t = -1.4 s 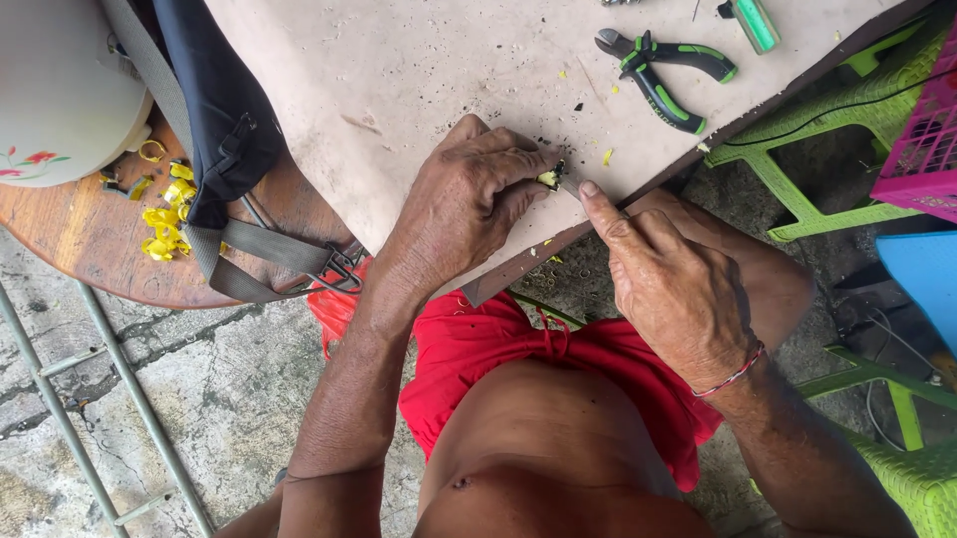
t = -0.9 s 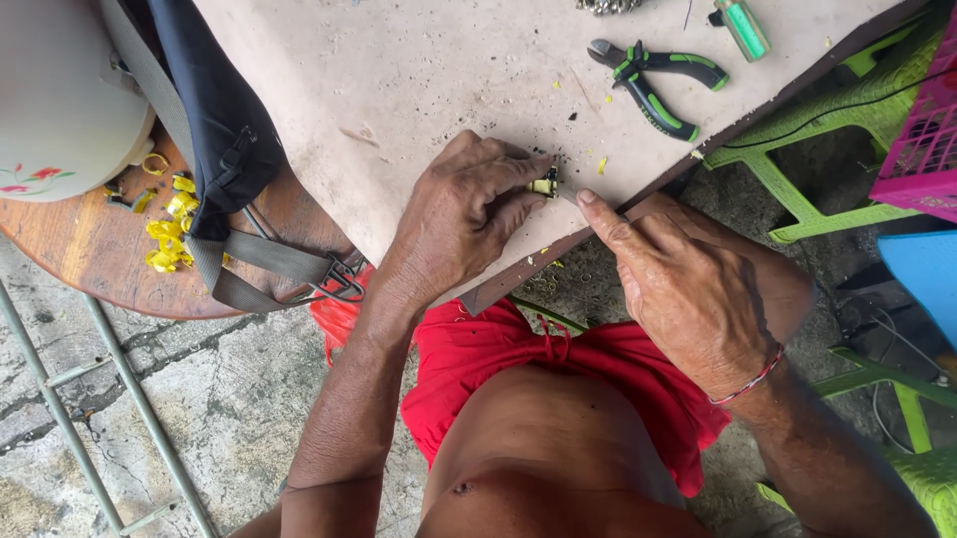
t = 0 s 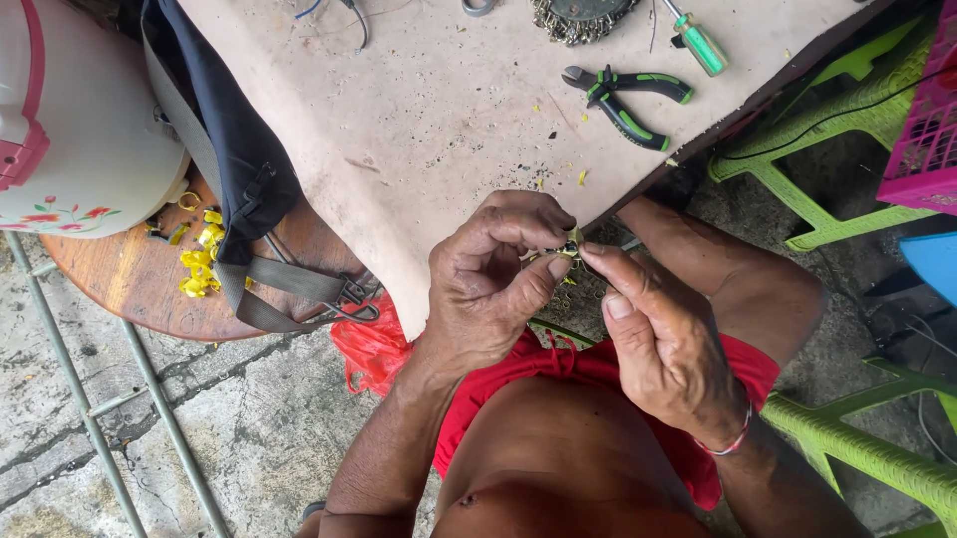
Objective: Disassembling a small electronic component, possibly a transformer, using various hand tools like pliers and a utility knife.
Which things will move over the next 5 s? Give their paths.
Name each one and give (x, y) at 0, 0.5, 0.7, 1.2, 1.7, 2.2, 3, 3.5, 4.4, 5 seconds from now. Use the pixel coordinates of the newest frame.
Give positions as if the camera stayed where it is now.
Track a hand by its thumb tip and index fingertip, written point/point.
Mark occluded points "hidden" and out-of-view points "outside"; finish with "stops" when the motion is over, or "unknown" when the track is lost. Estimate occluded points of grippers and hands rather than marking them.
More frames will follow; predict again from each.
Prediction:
small black and yellow transformer: (568, 250) (569, 255) (553, 242) (540, 244) (525, 254) (528, 251) (519, 241) (504, 231) (461, 204) (463, 174)
strip of yellow tape: (576, 235) (597, 215) (585, 224) (596, 215) (546, 258) (557, 281) (597, 216) (565, 217) (512, 218) (512, 218)
yellow utility knife: hidden (635, 253) (625, 257) (640, 248) (666, 242) (613, 283) (652, 232) (591, 261) (692, 94) outside
left hand: (565, 262)/(555, 245) (558, 272)/(563, 232) (544, 246)/(546, 196) (543, 258)/(549, 228) (515, 253)/(511, 218) (542, 269)/(521, 236) (525, 265)/(491, 211) (520, 248)/(488, 227) (461, 223)/(452, 209) (474, 180)/(460, 156)
right hand: (615, 298)/(587, 249) (640, 275)/(624, 214) (639, 283)/(619, 227) (647, 267)/(635, 209) (660, 259)/(686, 170) (572, 254)/(563, 249) (616, 191)/(627, 194) (580, 281)/(589, 192) (659, 108)/(703, 48) outside

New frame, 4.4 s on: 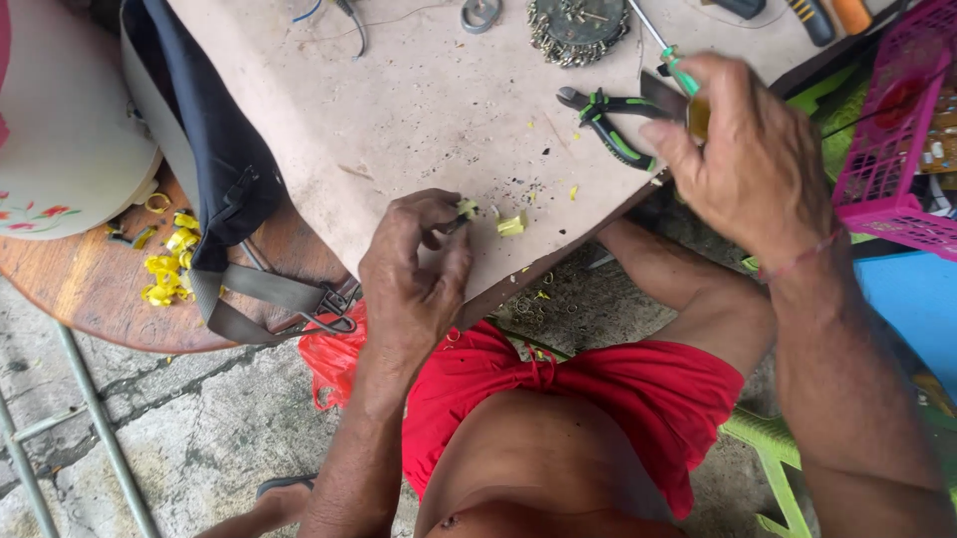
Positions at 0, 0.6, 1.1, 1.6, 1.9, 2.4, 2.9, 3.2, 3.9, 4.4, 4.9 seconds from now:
small black and yellow transformer: (464, 211) (461, 183) (456, 176) (475, 197) (480, 220) (476, 233) (454, 241) (465, 229) (447, 228) (481, 196) (512, 225)
yellow utility knife: (692, 114) outside (678, 25) stops
orange and black pliers: (827, 15) (827, 15) (806, 128) (788, 224) (574, 288) (590, 295) (785, 126) outside (806, 5) stops
green and black wire cutters: (613, 118) (613, 118) (613, 118) (613, 118) (613, 118) (613, 118) (613, 118) (613, 118) (591, 123) (596, 222) (567, 235)
left hand: (463, 230)/(456, 216) (472, 188)/(459, 164) (461, 188)/(451, 157) (474, 208)/(482, 178) (481, 238)/(486, 197) (476, 250)/(486, 223) (451, 251)/(452, 229) (462, 237)/(463, 216) (449, 241)/(440, 223) (485, 219)/(459, 186) (516, 237)/(496, 215)
right hand: (650, 127)/(691, 74) outside (826, 19)/(799, 2) (756, 263)/(722, 232) (615, 326)/(583, 234) (598, 346)/(572, 326) (783, 169)/(790, 142) outside (587, 162)/(603, 87) (580, 235)/(563, 200) (567, 271)/(551, 188)

